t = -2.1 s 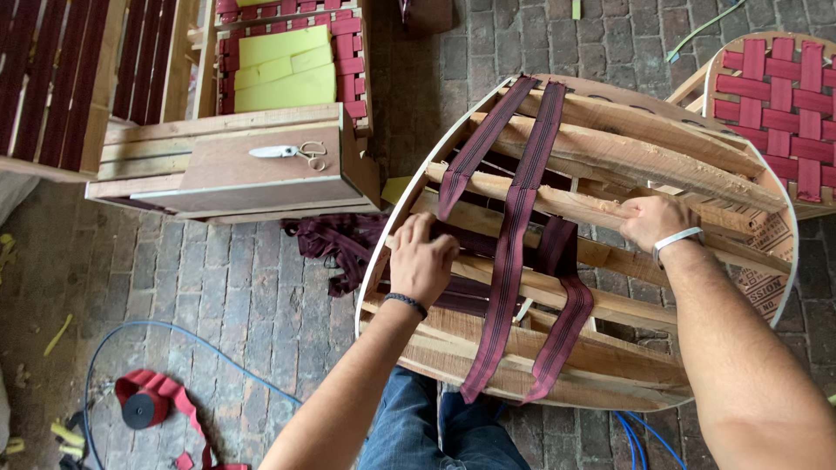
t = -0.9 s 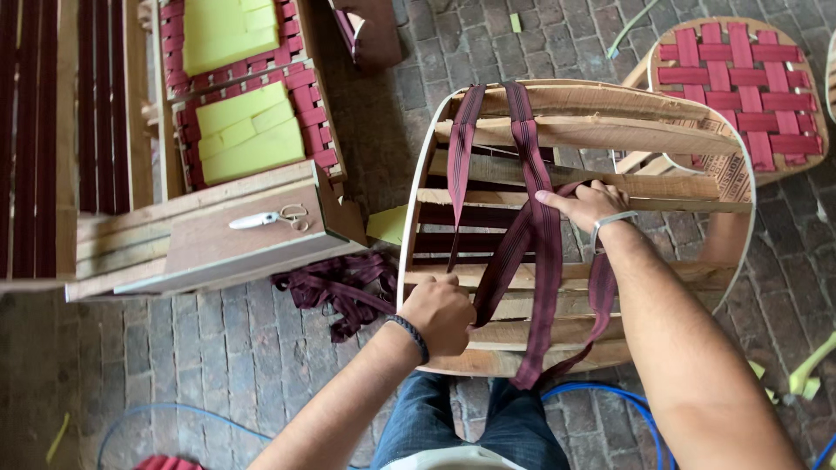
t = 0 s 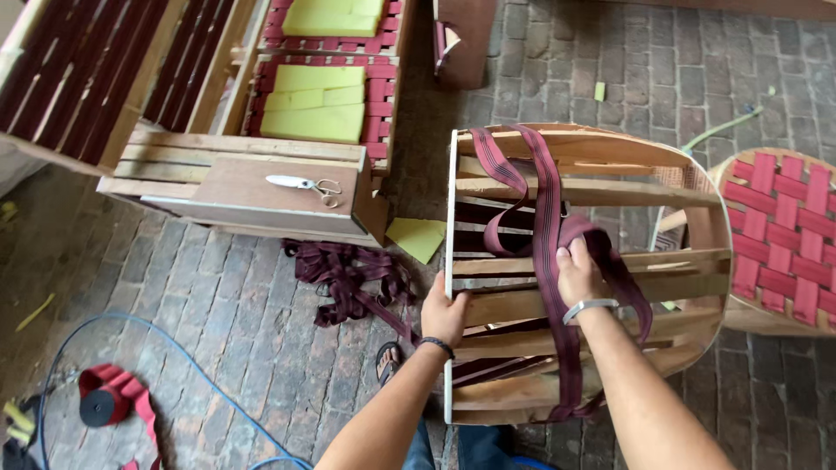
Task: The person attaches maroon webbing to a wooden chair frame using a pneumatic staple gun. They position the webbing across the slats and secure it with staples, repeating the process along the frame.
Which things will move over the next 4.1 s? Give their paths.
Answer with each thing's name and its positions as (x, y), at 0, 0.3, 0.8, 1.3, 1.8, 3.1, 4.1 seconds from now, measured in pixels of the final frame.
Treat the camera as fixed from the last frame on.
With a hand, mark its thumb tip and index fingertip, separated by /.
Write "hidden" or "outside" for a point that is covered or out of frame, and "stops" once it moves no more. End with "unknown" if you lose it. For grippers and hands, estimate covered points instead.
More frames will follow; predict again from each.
curved wooden slatted chair frame: (581, 272) (549, 259) (543, 257) (536, 249) stops
maroon webbing strap: (503, 183) (503, 183) (503, 183) (462, 212) (456, 274) (699, 379) (537, 310)
maroon webbing strap: (549, 248) (549, 248) (549, 248) (504, 207) (584, 235) (594, 270) (594, 270)
left hand: (465, 294)/(459, 276) (459, 271)/(448, 269) (440, 259)/(433, 260) (477, 257)/(454, 249) (490, 301)/(474, 284) (552, 242)/(544, 223) (571, 401)/(554, 375)
right hand: (558, 248)/(565, 247) (497, 227)/(521, 200) (478, 222)/(496, 206) (535, 251)/(504, 249) (686, 291)/(696, 271) (673, 431)/(626, 427) (558, 361)/(553, 367)

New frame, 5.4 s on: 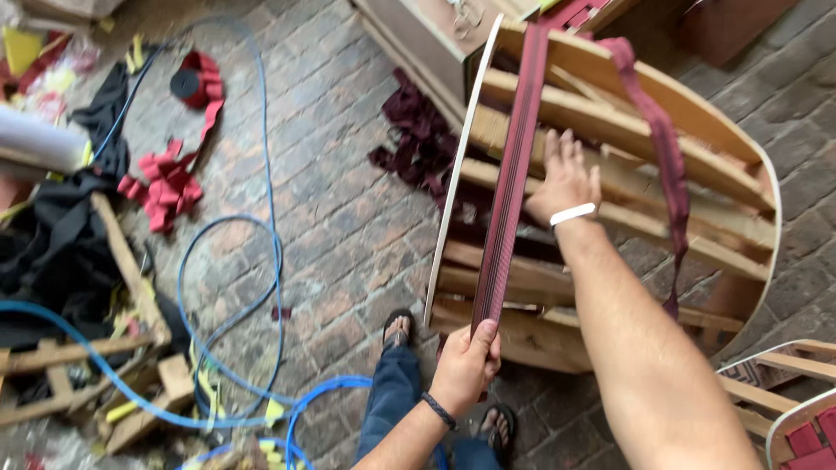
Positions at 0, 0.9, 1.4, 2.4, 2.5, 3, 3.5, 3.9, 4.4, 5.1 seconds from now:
maroon webbing strap: (512, 183) (509, 198) (504, 196) (523, 211) (526, 242) (487, 338) (512, 243) (525, 211) (528, 229) (523, 237)
blue pneumatic staple gun: hidden hidden hidden hidden hidden outside outside outside (487, 419) (467, 415)
left hand: (489, 321)/(492, 353) (462, 320)/(468, 333) (463, 311)/(465, 321) (495, 316)/(491, 335) (519, 322)/(511, 341) (509, 334)/(495, 346) (503, 360)/(491, 367) (493, 357)/(484, 362) (480, 355)/(478, 358) (477, 363)/(476, 364)
right hand: (514, 187)/(556, 129) (530, 186)/(561, 122) (539, 248)/(573, 219) outside outside outside outside outside (464, 427)/(476, 433) (459, 430)/(477, 417)

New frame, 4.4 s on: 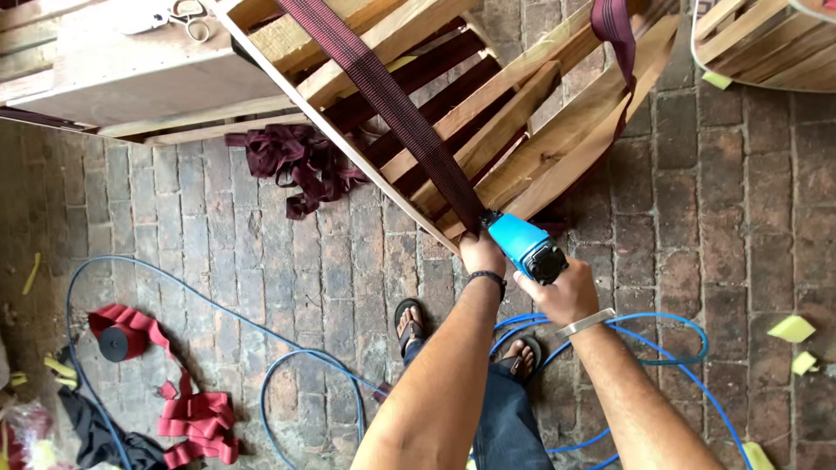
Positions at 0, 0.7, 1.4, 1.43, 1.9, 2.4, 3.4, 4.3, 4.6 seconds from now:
maroon webbing strap: (389, 104) (393, 112) (389, 119) (390, 121) (349, 99) (359, 94) stops
maroon webbing strap: (619, 52) (619, 52) (619, 52) (619, 52) (619, 52) outside outside outside outside
blue pneumatic staple gun: (525, 248) (506, 263) (505, 261) (508, 262) (629, 155) outside outside outside outside
left hand: (483, 222)/(486, 226) (487, 229)/(489, 231) (479, 233)/(479, 234) (477, 233)/(478, 234) (522, 248)/(516, 245) outside outside (487, 112)/(501, 108) (484, 119)/(500, 117)
right hand: (518, 273)/(532, 266) (514, 279)/(514, 255) (513, 276)/(514, 254) (516, 276)/(517, 253) (612, 182)/(633, 178) outside outside outside outside

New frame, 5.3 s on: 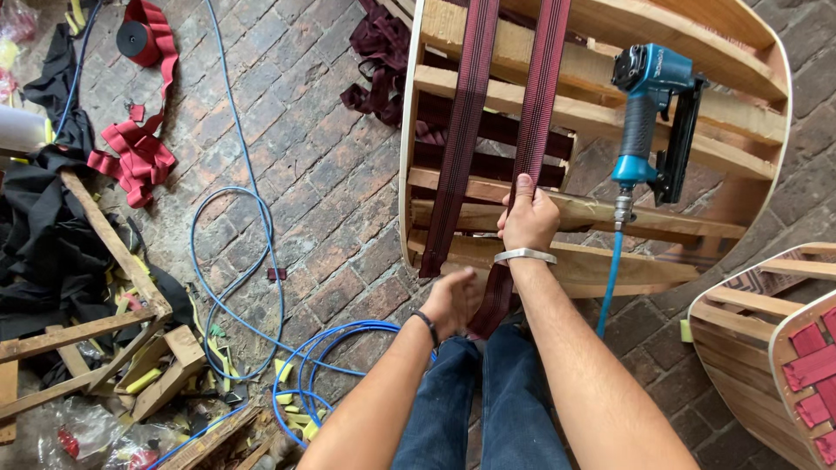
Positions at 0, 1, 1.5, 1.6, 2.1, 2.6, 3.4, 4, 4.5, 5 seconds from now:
maroon webbing strap: (534, 131) (531, 134) (532, 146) (532, 146) (522, 147) (528, 157) (530, 157) (533, 161) (531, 140) (531, 123)
blue pneumatic staple gun: (653, 117) (653, 117) (662, 103) (663, 97) (596, 271) (508, 305) (508, 307) (491, 304) (553, 363) (584, 324)
left hand: (468, 264)/(488, 271) (482, 270)/(480, 282) (484, 273)/(482, 284) (485, 272)/(484, 281) (482, 261)/(484, 271) (481, 266)/(480, 269) (482, 265)/(482, 265) (488, 275)/(487, 273) (484, 298)/(468, 270) (451, 304)/(457, 298)
right hand: (527, 175)/(509, 204) (470, 288)/(457, 304) (631, 169)/(660, 151) (619, 140)/(670, 120) (553, 302)/(579, 291) (482, 324)/(488, 330) (481, 322)/(486, 326) (465, 317)/(473, 327) (525, 379)/(532, 375) (556, 330)/(561, 347)

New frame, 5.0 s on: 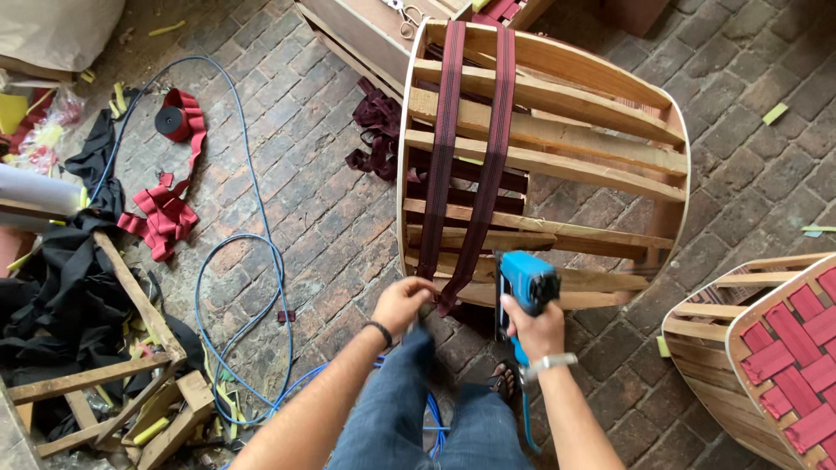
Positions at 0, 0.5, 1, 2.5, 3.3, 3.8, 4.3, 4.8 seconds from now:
curved wooden slatted chair frame: (542, 167) (542, 167) (496, 152) (495, 149) (484, 149) (490, 132) (499, 121) (493, 136)
blue pneumatic staple gun: (526, 294) (489, 264) (442, 256) (491, 196) (499, 139) (486, 112) (444, 107) (503, 52)
left hand: (430, 293)/(435, 289) (394, 177)/(400, 174) (397, 157)/(422, 135) (383, 138)/(414, 123) (408, 86)/(424, 70) (409, 74)/(430, 63) (412, 40)/(430, 37) (415, 65)/(430, 46)
right hand: (507, 301)/(512, 315) (464, 263)/(466, 258) (418, 255)/(423, 265) (457, 178)/(461, 177) (473, 115)/(475, 118) (462, 94)/(463, 99) (421, 91)/(425, 96) (479, 32)/(479, 37)

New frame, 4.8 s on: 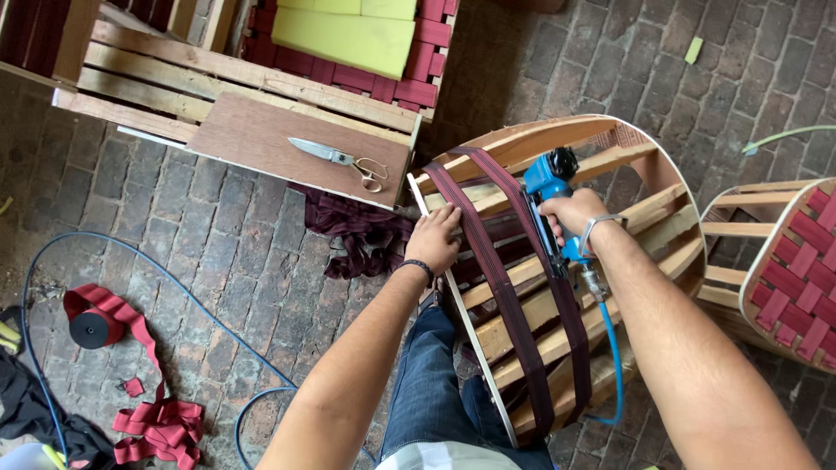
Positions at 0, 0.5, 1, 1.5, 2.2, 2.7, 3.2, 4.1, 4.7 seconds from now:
curved wooden slatted chair frame: (562, 268) (562, 269) (565, 268) (544, 271) (561, 292) (543, 294) (527, 268) (530, 191) (530, 191)
blue pneumatic staple gun: (551, 196) (522, 210) (520, 232) (606, 458) outside outside outside outside outside
left hand: (456, 242)/(457, 208) (422, 225)/(429, 206) (413, 225)/(425, 207) (505, 303)/(521, 295) outside/(533, 463) (476, 454)/(520, 424) (476, 443)/(516, 409) outside outside
right hand: (542, 211)/(548, 220) (511, 222)/(520, 229) (503, 242)/(508, 245) (582, 459)/(586, 449) outside outside outside outside outside

